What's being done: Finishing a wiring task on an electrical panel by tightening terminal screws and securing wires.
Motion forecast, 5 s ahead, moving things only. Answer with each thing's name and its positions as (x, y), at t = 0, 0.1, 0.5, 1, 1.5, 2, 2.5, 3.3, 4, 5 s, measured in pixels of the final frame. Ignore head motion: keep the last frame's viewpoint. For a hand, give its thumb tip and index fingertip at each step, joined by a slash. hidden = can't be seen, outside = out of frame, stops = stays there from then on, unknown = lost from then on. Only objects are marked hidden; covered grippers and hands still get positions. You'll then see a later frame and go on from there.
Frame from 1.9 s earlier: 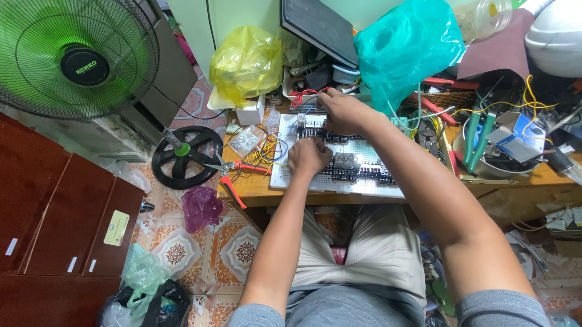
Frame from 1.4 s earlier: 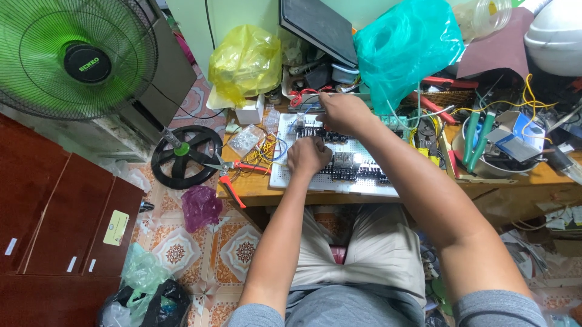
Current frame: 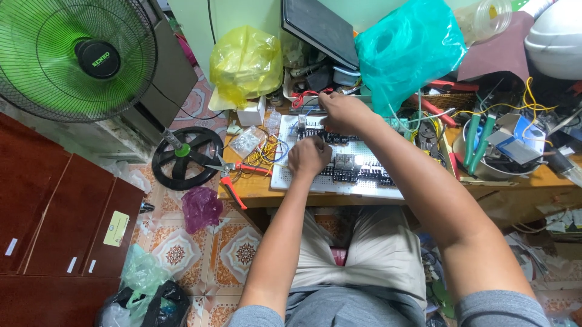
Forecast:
blue and orange screwdriver: (325, 118) (325, 118) (325, 118) (326, 118) (325, 120) (326, 119) (327, 117) (326, 122) (323, 106) (322, 106)
left hand: (323, 147)/(324, 151) (321, 140)/(320, 145) (308, 130)/(308, 135) (310, 129)/(305, 132) (315, 134)/(308, 132) (308, 139)/(310, 139) (317, 140)/(314, 144) (317, 144)/(316, 148) (315, 146)/(318, 157) (310, 146)/(316, 150)

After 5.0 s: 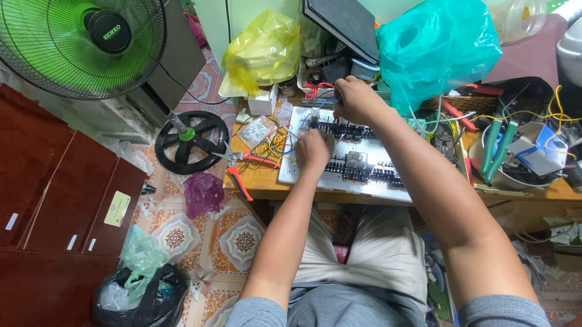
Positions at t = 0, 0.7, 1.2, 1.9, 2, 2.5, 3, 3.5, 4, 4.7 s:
right hand: (339, 107)/(338, 98) (329, 108)/(330, 98) (320, 107)/(325, 100) (326, 105)/(323, 99) (325, 105)/(321, 98) (332, 111)/(324, 97) (330, 114)/(328, 93) (327, 114)/(331, 92) (332, 114)/(331, 95) (326, 116)/(332, 95)

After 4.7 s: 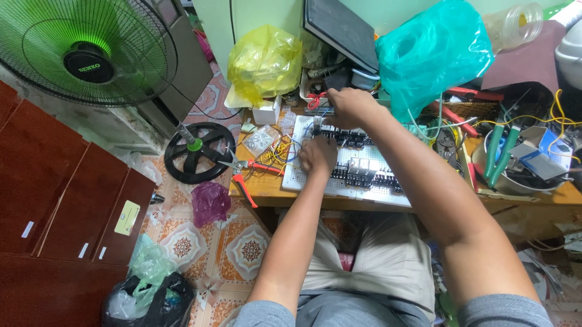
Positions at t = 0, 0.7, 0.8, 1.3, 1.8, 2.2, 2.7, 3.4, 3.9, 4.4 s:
right hand: (327, 124)/(332, 104) (332, 118)/(339, 105) (334, 121)/(341, 107) (334, 123)/(340, 106) (334, 120)/(334, 106) stops

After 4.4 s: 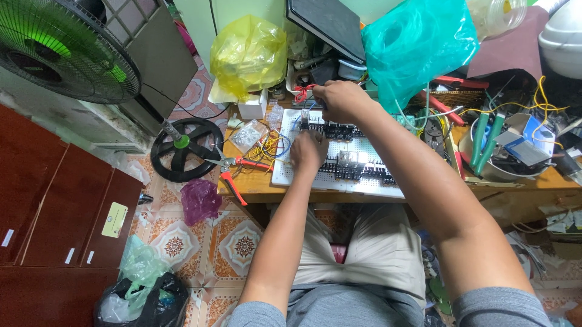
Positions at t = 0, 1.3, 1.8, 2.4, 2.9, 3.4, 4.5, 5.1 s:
right hand: (326, 113)/(320, 102) (323, 109)/(323, 98) (319, 110)/(324, 100) (321, 111)/(315, 92) (320, 111)/(318, 99) (323, 111)/(320, 98) (322, 101)/(319, 90) (314, 109)/(316, 100)

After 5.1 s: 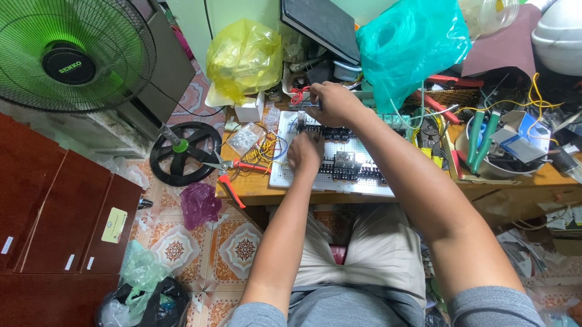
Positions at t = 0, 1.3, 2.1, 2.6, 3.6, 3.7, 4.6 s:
blue and orange screwdriver: (321, 105) (321, 110) (320, 114) (322, 119) (323, 116) (324, 118) (320, 121)
left hand: (319, 141)/(320, 143) (320, 139)/(321, 139) (321, 138)/(321, 139) (321, 138)/(320, 137) (310, 130)/(314, 139) (324, 143)/(316, 144) (319, 141)/(316, 144)
right hand: (310, 110)/(311, 102) (313, 113)/(320, 97) (317, 114)/(315, 95) (316, 116)/(320, 99) (323, 116)/(324, 100) (323, 116)/(325, 101) (319, 107)/(323, 106)

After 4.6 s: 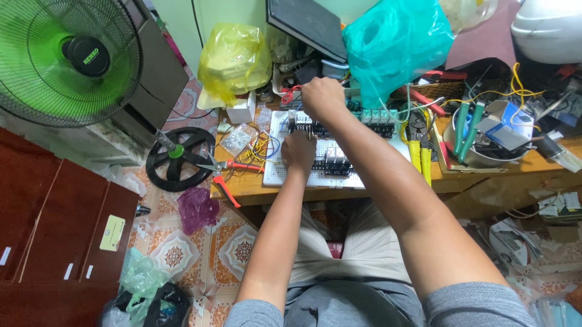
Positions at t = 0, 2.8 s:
blue and orange screwdriver: (312, 118) (407, 147)

